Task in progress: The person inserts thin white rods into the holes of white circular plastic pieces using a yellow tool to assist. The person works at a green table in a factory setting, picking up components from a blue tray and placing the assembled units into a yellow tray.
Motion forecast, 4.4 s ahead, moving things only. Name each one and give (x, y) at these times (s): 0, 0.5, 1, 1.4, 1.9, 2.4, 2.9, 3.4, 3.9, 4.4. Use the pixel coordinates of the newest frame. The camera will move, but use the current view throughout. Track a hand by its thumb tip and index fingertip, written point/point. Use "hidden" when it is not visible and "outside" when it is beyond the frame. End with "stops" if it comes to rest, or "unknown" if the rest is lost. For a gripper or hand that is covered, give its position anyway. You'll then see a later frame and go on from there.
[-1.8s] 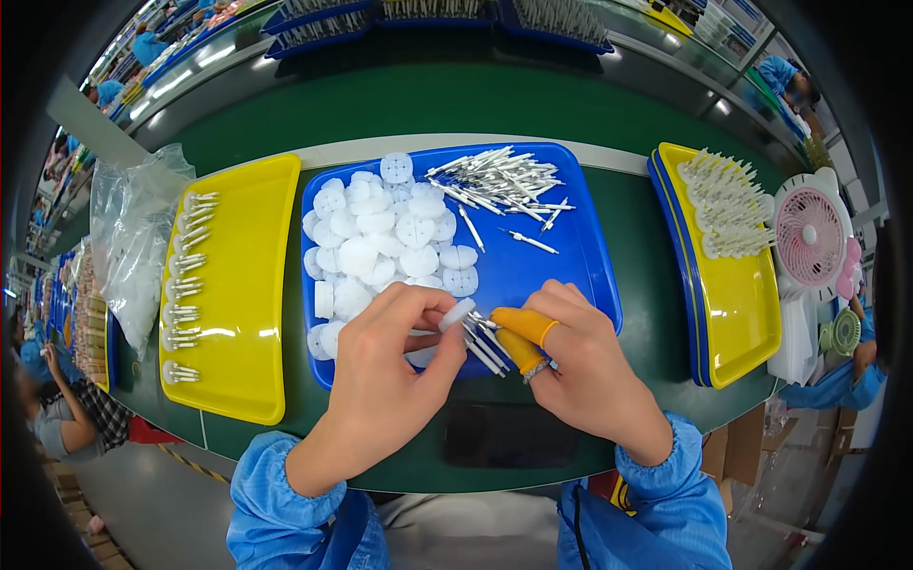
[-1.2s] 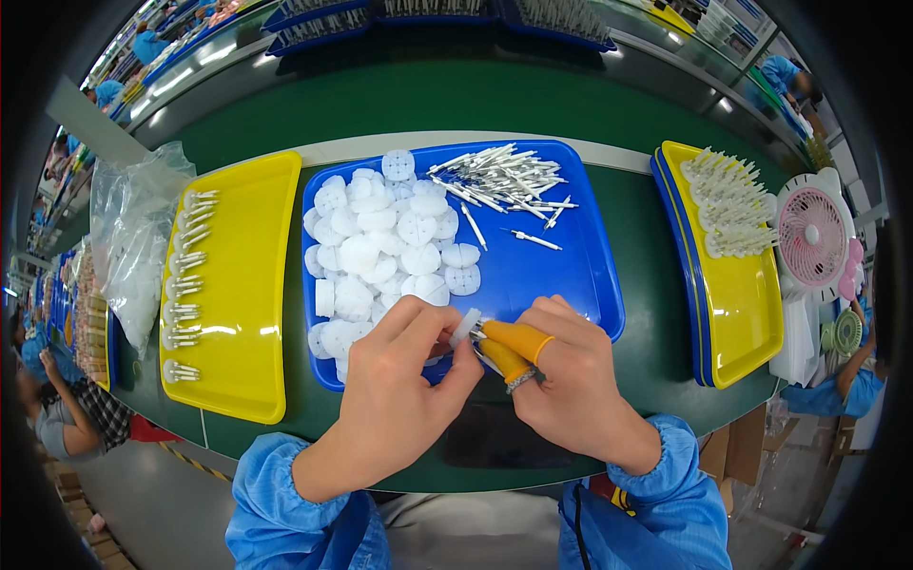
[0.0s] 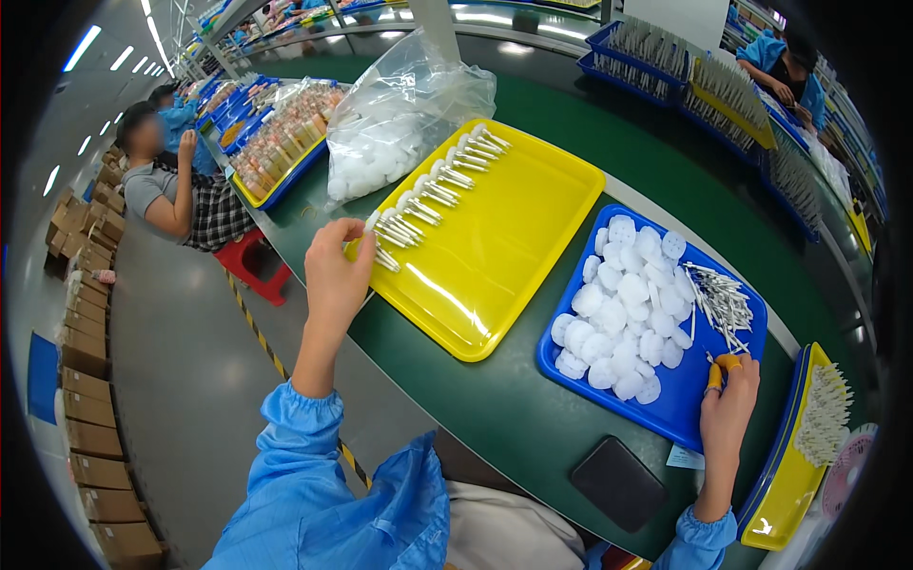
white plastic disc with rods: (371, 228) (354, 247) (364, 246) stops
white plastic disc: (682, 338) (682, 338) (682, 338) (684, 330) (666, 376) (663, 375) (661, 387) (665, 370) (661, 374) (662, 377)
thin white rod: (712, 361) (712, 361) (711, 365) (708, 373) (698, 397) (675, 396) (666, 400) (678, 401) (672, 410) (660, 411)
thin white rod: (693, 323) (693, 323) (693, 323) (693, 323) (693, 323) (693, 323) (693, 323) (693, 323) (697, 381) (687, 398)
left hand: (368, 236)/(359, 227) (350, 256)/(343, 245) (531, 296)/(538, 276) (669, 344)/(682, 332) (664, 382)/(670, 369) (654, 385)/(663, 369) (650, 400)/(658, 385) (657, 383)/(665, 364) (657, 383)/(658, 371) (656, 375)/(656, 371)
right hand: (720, 386)/(724, 366) (715, 390)/(720, 365) (708, 392)/(717, 367) (704, 404)/(711, 369) (683, 429)/(705, 386) (668, 446)/(680, 398) (655, 446)/(668, 411) (683, 372)/(685, 360) (688, 411)/(693, 381) (677, 434)/(687, 399)

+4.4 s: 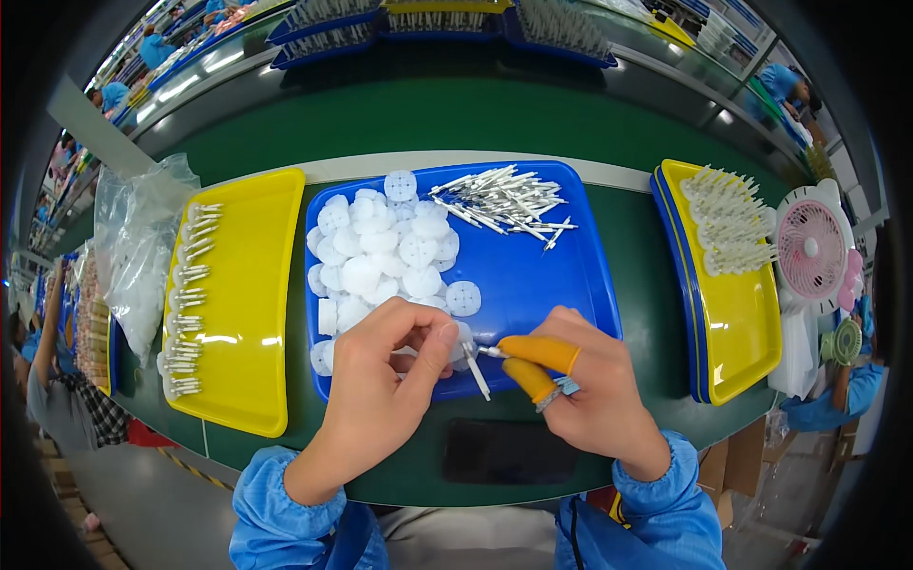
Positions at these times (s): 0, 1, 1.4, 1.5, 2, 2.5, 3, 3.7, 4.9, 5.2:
thin white rod: hidden hidden hidden hidden (556, 234) (556, 234) (517, 310) (490, 339) (485, 355) hidden
thin white rod: hidden hidden hidden hidden hidden hidden hidden hidden (500, 278) (481, 355)
left hand: (451, 339)/(451, 333) (461, 350)/(448, 333) (468, 358)/(455, 345) (467, 360)/(458, 343) (469, 362)/(463, 343) (452, 345)/(450, 324) (453, 346)/(446, 331) (462, 355)/(450, 340) (449, 342)/(441, 325) (451, 352)/(450, 333)
right hand: (525, 379)/(502, 344) (531, 388)/(503, 344) (517, 392)/(496, 354) (513, 395)/(498, 365) (516, 397)/(502, 367) (545, 302)/(529, 279) (549, 329)/(532, 301) (533, 381)/(504, 342) (530, 309)/(518, 284) (522, 389)/(485, 350)

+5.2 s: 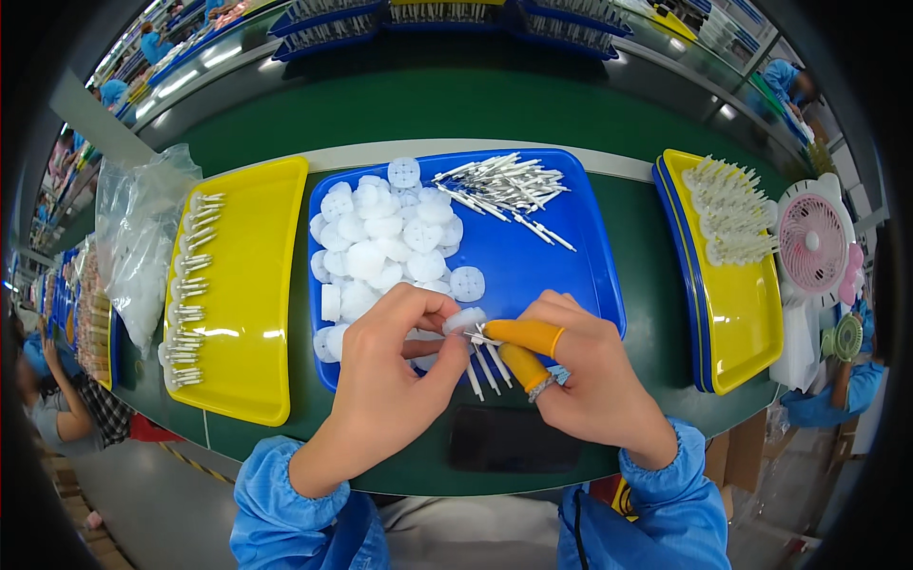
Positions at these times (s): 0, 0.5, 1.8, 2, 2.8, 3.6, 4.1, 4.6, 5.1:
white plastic disc: (464, 321) (464, 314) (218, 194) (234, 188) (224, 194) stops
white plastic disc: hidden hidden hidden hidden (436, 203) (458, 319) (466, 327) (463, 317) (459, 321)
thin white rod: hidden hidden (529, 248) (544, 259) (532, 272) (485, 332) (480, 337) (495, 341) (491, 364)
thin white rod: hidden hidden hidden hidden (540, 255) (540, 255) (540, 255) (540, 255) (483, 338)
left hand: (457, 336)/(455, 317) (459, 333)/(450, 319) (220, 193)/(214, 194) (232, 191)/(224, 194) (438, 219)/(433, 200) (455, 332)/(451, 311) (465, 344)/(460, 326) (459, 336)/(456, 315) (460, 333)/(460, 312)
right hand: (528, 374)/(491, 334) (533, 369)/(506, 332) (561, 262)/(546, 238) (573, 274)/(560, 251) (552, 298)/(538, 268) (525, 378)/(502, 336) (513, 388)/(502, 357) (520, 304)/(519, 287) (521, 370)/(486, 330)

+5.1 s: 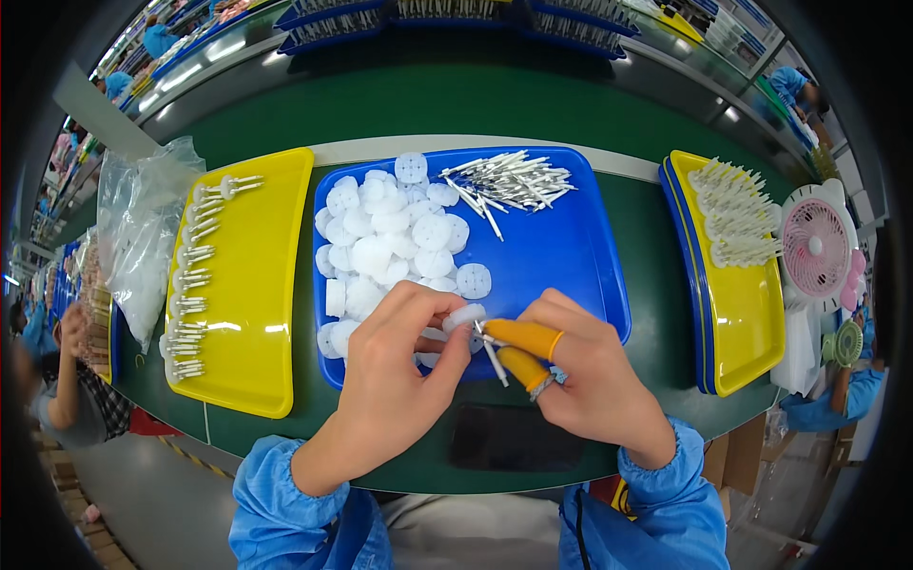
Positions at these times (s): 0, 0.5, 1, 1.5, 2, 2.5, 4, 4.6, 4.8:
white plastic disc: (464, 318) (467, 323) (472, 333) (453, 307) (442, 305) (457, 316) (460, 308) (470, 316) (466, 316)
thin white rod: (495, 362) (491, 355) (486, 348) (482, 342) (469, 347) (490, 351) (482, 357) (479, 370) hidden
thin white rod: (489, 336) (495, 325) (486, 337) (490, 338) (478, 341) (501, 342) (494, 351) (497, 366) hidden
thin white rod: hidden hidden hidden (533, 196) (508, 239) (486, 323) (501, 336) (501, 361) hidden
thin white rod: hidden hidden hidden hidden hidden (552, 224) (505, 299) (492, 324) (492, 338)
left hand: (464, 330)/(465, 309) (467, 338)/(457, 321) (469, 357)/(465, 335) (448, 321)/(445, 307) (447, 320)/(441, 304) (458, 330)/(453, 310) (452, 327)/(446, 308) (460, 334)/(458, 313) (462, 331)/(457, 314)
right hand: (525, 368)/(491, 327) (530, 371)/(505, 333) (511, 376)/(493, 345) (542, 213)/(543, 200) (535, 265)/(532, 248) (531, 364)/(501, 324) (539, 322)/(524, 289) (531, 363)/(496, 320) (536, 375)/(501, 335)

